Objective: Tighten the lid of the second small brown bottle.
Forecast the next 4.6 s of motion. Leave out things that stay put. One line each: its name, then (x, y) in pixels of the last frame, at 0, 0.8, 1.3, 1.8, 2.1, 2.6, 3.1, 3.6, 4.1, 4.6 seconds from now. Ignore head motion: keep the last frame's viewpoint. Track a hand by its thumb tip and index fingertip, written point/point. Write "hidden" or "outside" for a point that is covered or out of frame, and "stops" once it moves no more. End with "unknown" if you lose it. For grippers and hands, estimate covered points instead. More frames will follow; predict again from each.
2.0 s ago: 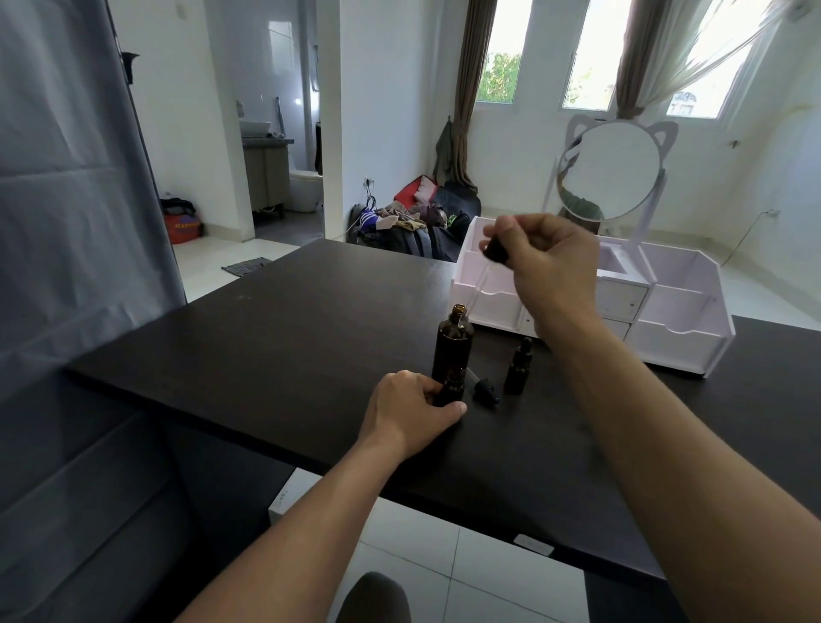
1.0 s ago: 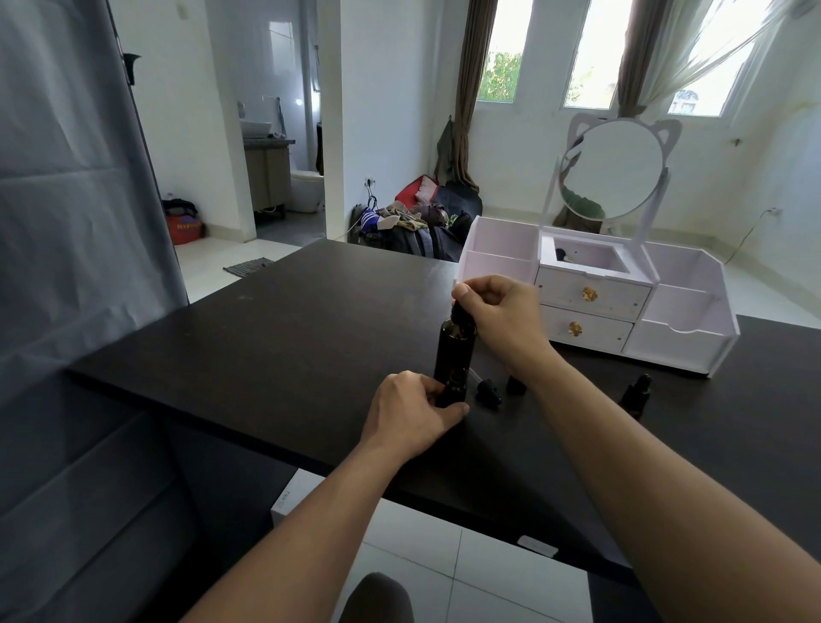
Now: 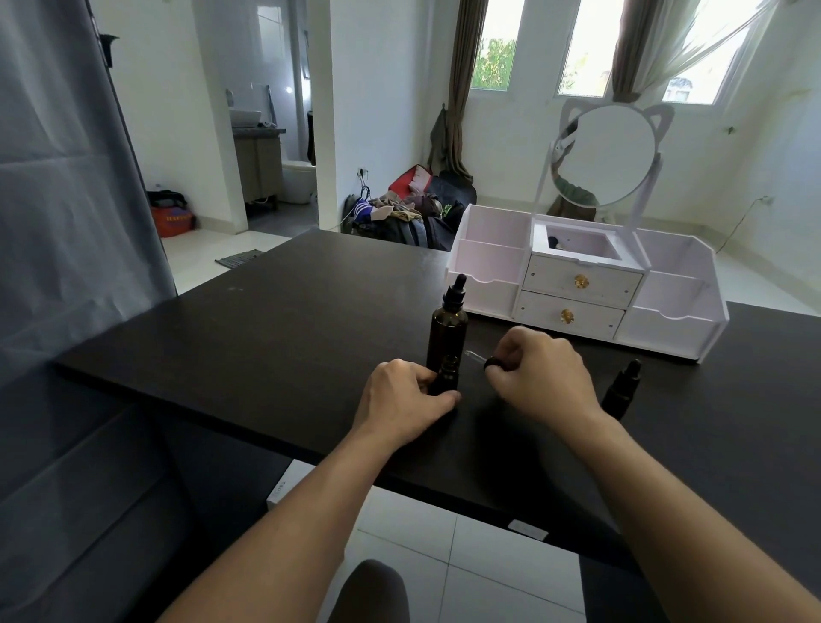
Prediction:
small black-capped dropper: (494, 367) (454, 351) (453, 352) (454, 351) (454, 352) (455, 352) (454, 356) (459, 358) stops
left hand: (458, 389)/(445, 386) (459, 389)/(445, 385) (458, 390)/(444, 384) (459, 391)/(444, 382) (458, 392)/(445, 383) (458, 391)/(444, 381) (459, 393)/(446, 382) (467, 395)/(451, 400) (467, 395)/(451, 394) (469, 397)/(453, 406)
right hand: (490, 364)/(493, 355) (463, 351)/(439, 331) (468, 361)/(437, 343) (456, 361)/(450, 345) (452, 362)/(445, 341) (450, 360)/(443, 335) (460, 363)/(437, 341) (448, 363)/(448, 351) (450, 369)/(443, 350) (448, 367)/(450, 355)

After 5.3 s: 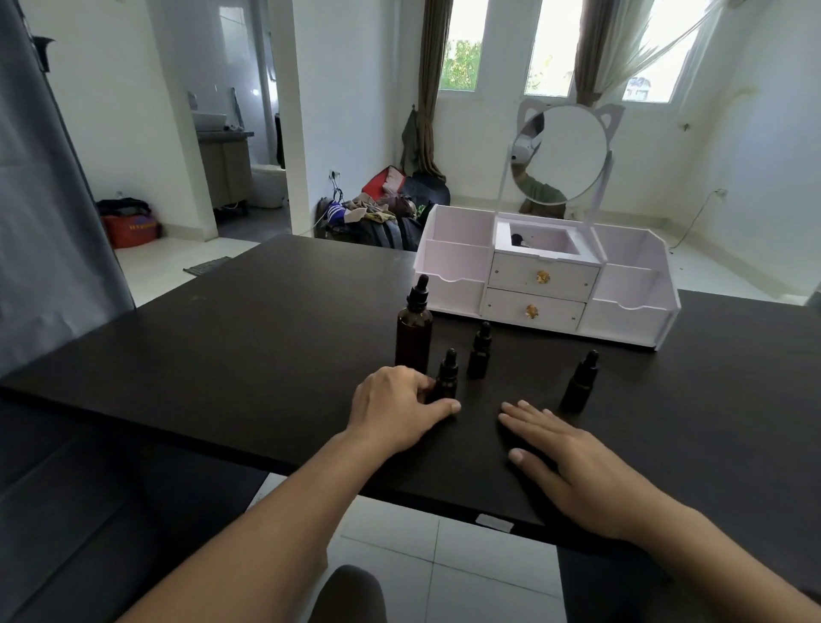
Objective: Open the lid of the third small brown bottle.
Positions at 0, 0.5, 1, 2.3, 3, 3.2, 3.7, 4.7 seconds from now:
small brown glass bottle: (444, 390) (522, 383) (519, 377) (521, 369) stops
small black-capped dropper: (449, 367) (528, 362) (524, 352) stops
small brown glass bottle: (576, 396) (576, 396) (576, 396) (576, 395) (446, 395) (435, 388) (429, 389) (426, 392)
small black-capped dropper: (588, 369) (588, 369) (588, 369) (583, 373) (450, 371) (439, 365) (434, 363) (427, 363)
left hand: (460, 393)/(438, 379) (538, 387)/(510, 381) (539, 379)/(509, 377) (585, 397)/(564, 384) (460, 402)/(440, 386) (446, 396)/(433, 384) (454, 402)/(424, 382) (449, 395)/(427, 384)
right hand: (508, 450)/(491, 400) (610, 453)/(607, 418) (612, 396)/(622, 371) (617, 399)/(624, 373) (498, 429)/(488, 411) (482, 394)/(473, 372) (421, 363)/(432, 357) (422, 364)/(424, 359)

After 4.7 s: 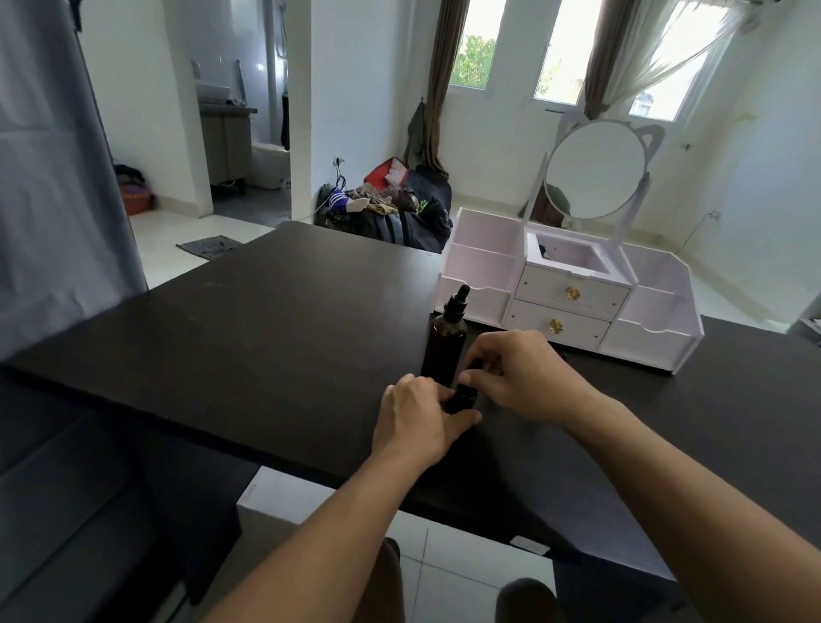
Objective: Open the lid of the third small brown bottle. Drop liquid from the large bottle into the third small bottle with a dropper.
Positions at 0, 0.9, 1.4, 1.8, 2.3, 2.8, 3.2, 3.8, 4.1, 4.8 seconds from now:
large black-capped glass dropper: (455, 308) (455, 308) (455, 308) (455, 308) (455, 308) (455, 308) (455, 308) (452, 309) (453, 307) (477, 250)
small brown glass bottle: (458, 403) (446, 399) (446, 395) stops
small black-capped dropper: (471, 378) (473, 370) (476, 367) (507, 329) (483, 387) (485, 393) (500, 392) stops
left hand: (480, 408)/(454, 394) (476, 410)/(456, 410) (477, 405)/(454, 400) (470, 402)/(449, 394) (467, 404)/(446, 389) (470, 408)/(449, 398) (465, 408)/(449, 397) (464, 404)/(444, 390) stops
right hand: (458, 375)/(462, 371) (453, 372)/(458, 362) (455, 370)/(458, 360) (498, 327)/(488, 317) (475, 389)/(483, 380) (476, 397)/(481, 386) (487, 322)/(492, 312) (447, 281)/(444, 281) (446, 279)/(443, 279) (475, 218)/(466, 225)

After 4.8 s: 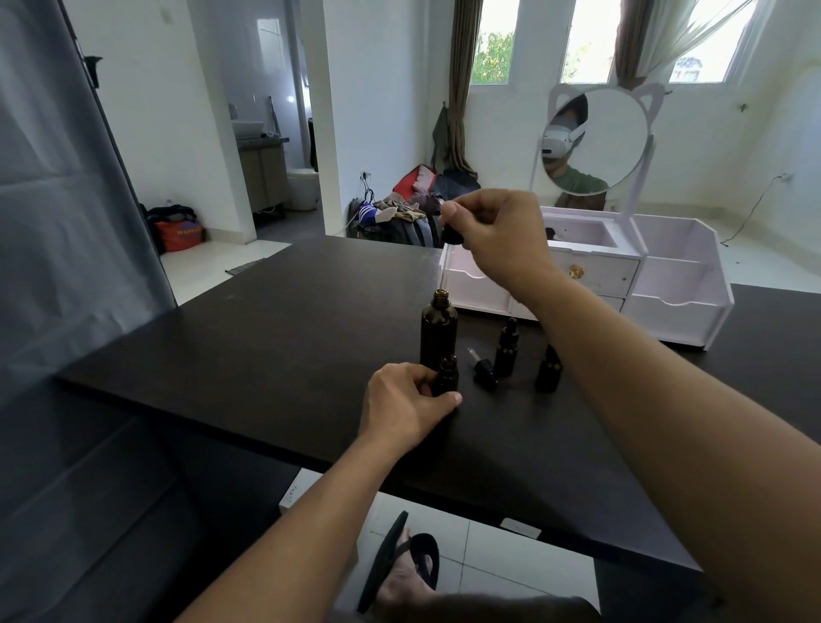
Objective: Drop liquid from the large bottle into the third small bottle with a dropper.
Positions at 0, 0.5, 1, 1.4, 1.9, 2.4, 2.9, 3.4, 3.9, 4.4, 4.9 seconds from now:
large black-capped glass dropper: (452, 235) (445, 275) (450, 235) (468, 233) (457, 283) (457, 282) (462, 205) (440, 274) (443, 280) (441, 276) (469, 197)
right hand: (444, 202)/(439, 211) (434, 249)/(428, 262) (443, 205)/(438, 214) (458, 197)/(454, 213) (448, 252)/(443, 264) (447, 252)/(442, 261) (456, 167)/(451, 179) (429, 249)/(418, 259) (441, 255)/(426, 267) (432, 252)/(425, 258) (462, 154)/(461, 165)

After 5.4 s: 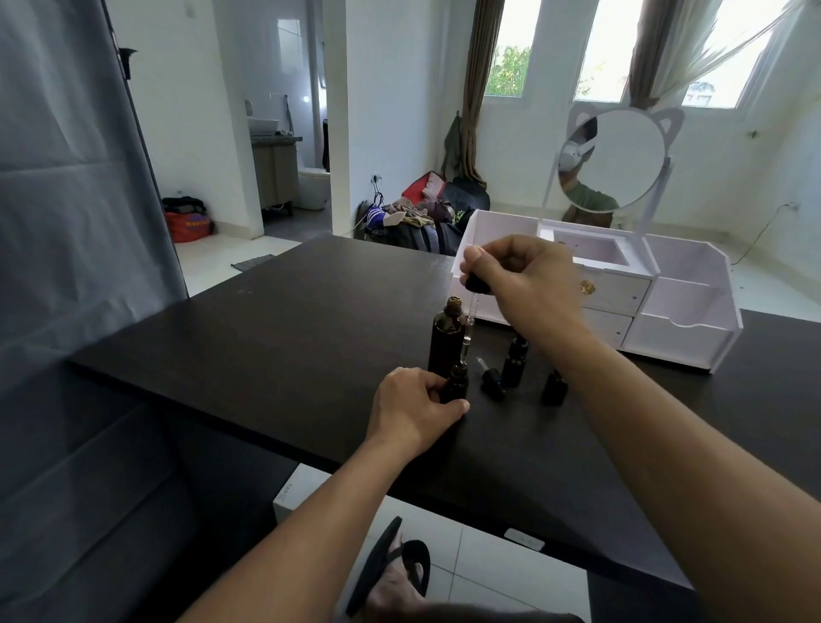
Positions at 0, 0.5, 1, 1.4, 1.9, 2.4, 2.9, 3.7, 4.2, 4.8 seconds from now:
large black-capped glass dropper: (477, 283) (474, 296) (473, 290) (487, 218) (458, 275) (457, 286) (456, 285) (485, 269) (476, 295) (475, 300)
right hand: (465, 249)/(467, 260) (464, 263)/(466, 277) (463, 259)/(460, 269) (485, 184)/(480, 192) (453, 247)/(445, 256) (452, 259)/(442, 269) (449, 260)/(442, 265) (477, 231)/(481, 244) (465, 262)/(471, 277) (464, 266)/(466, 281)

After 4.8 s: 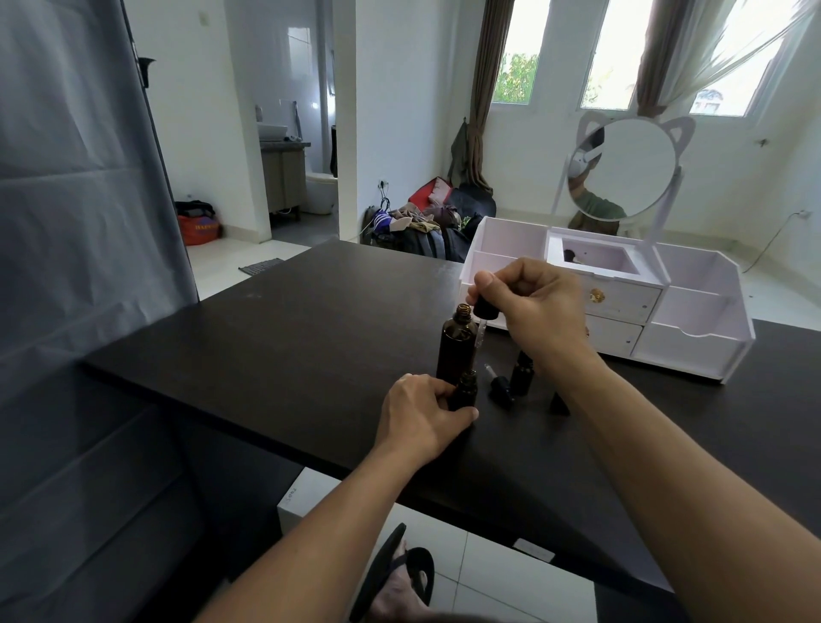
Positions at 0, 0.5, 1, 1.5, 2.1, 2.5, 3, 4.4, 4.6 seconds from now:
large black-capped glass dropper: (486, 308) (497, 254) (477, 257) (470, 289) (470, 284) (498, 223) (495, 287) (506, 237) (495, 230)
right hand: (475, 274)/(478, 288) (494, 219)/(493, 229) (473, 227)/(468, 232) (469, 262)/(456, 270) (465, 259)/(457, 264) (500, 186)/(493, 195) (491, 252)/(486, 262) (510, 203)/(503, 210) (496, 196)/(491, 204)

